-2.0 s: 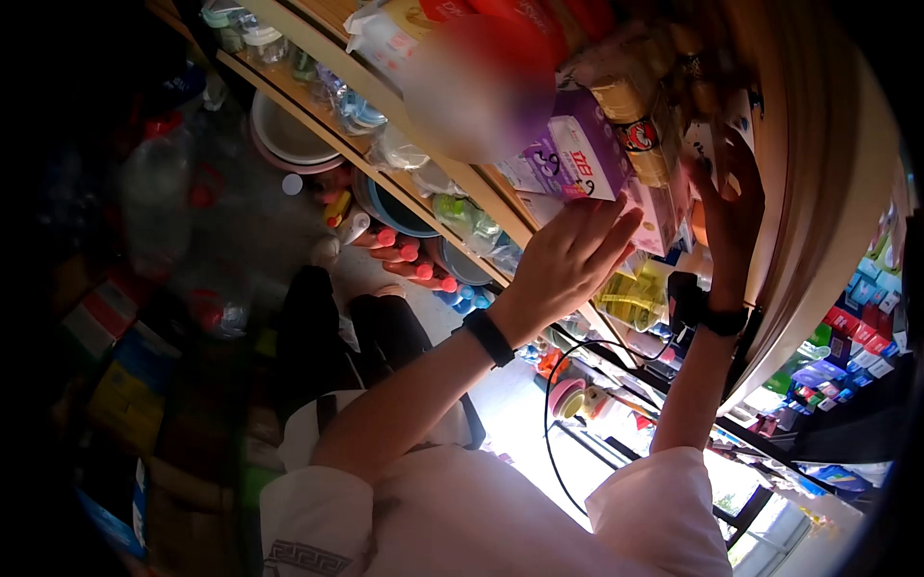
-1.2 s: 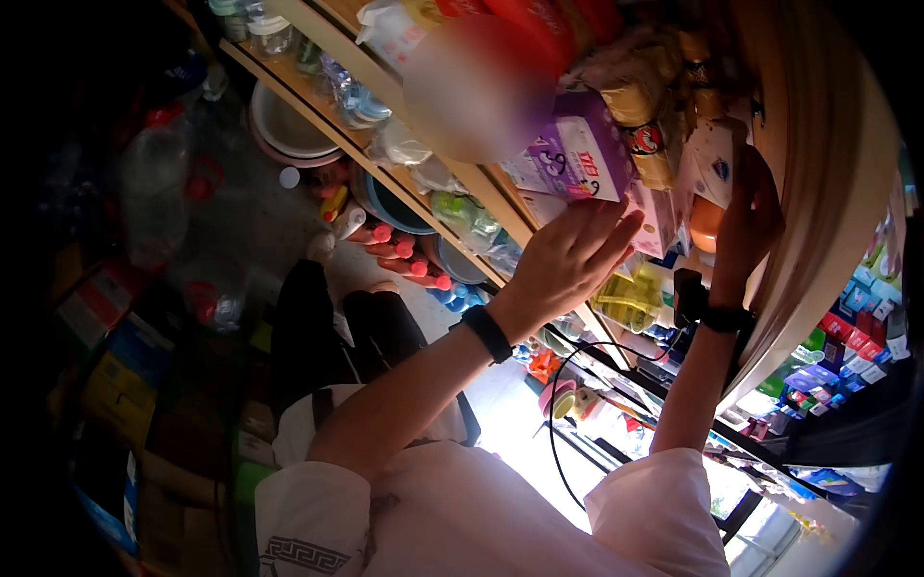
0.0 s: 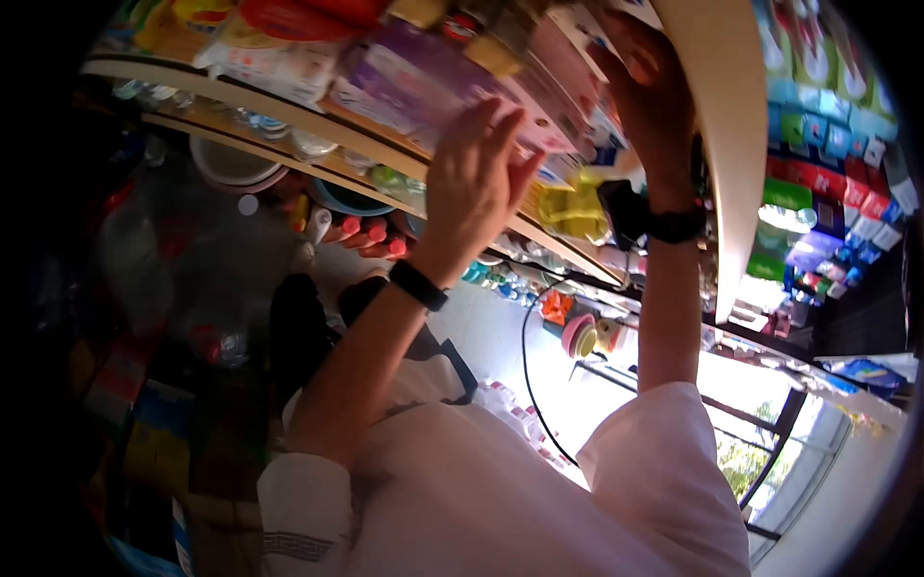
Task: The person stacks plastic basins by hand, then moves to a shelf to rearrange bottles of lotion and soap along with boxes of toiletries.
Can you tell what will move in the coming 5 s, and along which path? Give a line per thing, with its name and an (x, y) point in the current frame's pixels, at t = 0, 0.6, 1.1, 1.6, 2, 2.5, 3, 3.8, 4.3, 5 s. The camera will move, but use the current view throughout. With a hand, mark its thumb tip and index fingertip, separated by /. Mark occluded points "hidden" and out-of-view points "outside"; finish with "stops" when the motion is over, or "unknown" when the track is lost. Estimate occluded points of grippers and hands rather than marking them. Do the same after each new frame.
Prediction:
left hand: (546, 154)/(518, 103) (537, 151)/(522, 105) (541, 153)/(524, 107) (535, 156)/(524, 109) (535, 156)/(523, 110) (529, 156)/(516, 110) (523, 153)/(511, 114) (523, 161)/(522, 122) stops
right hand: (594, 37)/(611, 7) (612, 26)/(629, 5) (620, 25)/(636, 8) (630, 32)/(646, 17) (638, 36)/(652, 24) (643, 45)/(656, 34) (615, 9)/(631, 0) (622, 9)/(629, 6) outside (582, 29)/outside

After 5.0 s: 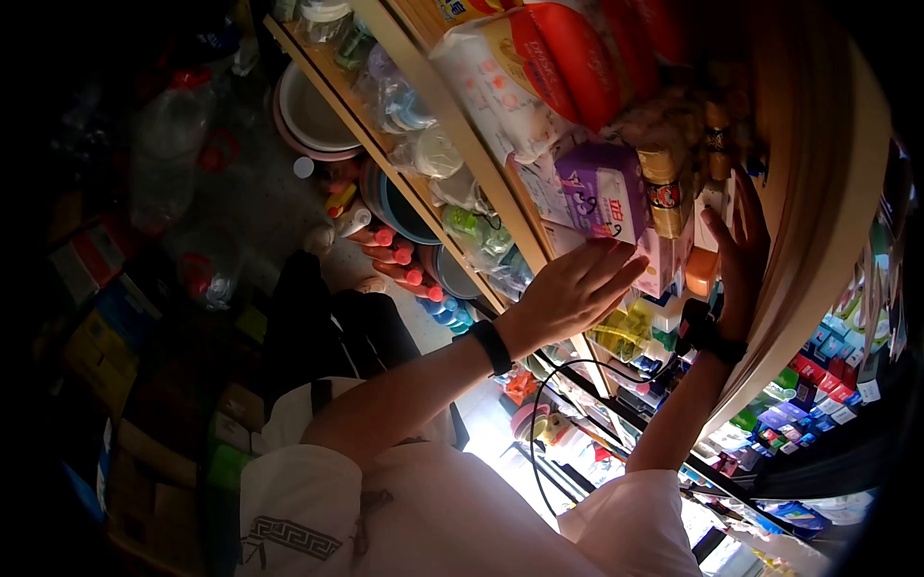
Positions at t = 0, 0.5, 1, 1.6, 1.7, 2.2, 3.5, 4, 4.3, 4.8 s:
white soap box with blue logo: (710, 216) (726, 221) (750, 248) stops
pink toiletry box: (658, 263) (658, 263) (655, 263) (652, 265) (648, 264) (655, 265) (672, 351) (695, 255) (693, 242) (695, 238)
left hand: (620, 286)/(638, 258) (634, 291)/(650, 241) (613, 284)/(638, 242) (594, 286)/(613, 249) (591, 293)/(606, 250) (588, 292)/(599, 238) (638, 389)/(676, 335) (643, 323)/(677, 272) (638, 308)/(679, 269) (631, 300)/(674, 267)
right hand: (708, 209)/(736, 168) (707, 219)/(730, 191) (640, 273)/(677, 255) (641, 280)/(678, 260) (642, 275)/(678, 256) (648, 277)/(682, 266) (639, 376)/(683, 330) (674, 280)/(723, 253) (674, 267)/(716, 239) (679, 255)/(716, 236)

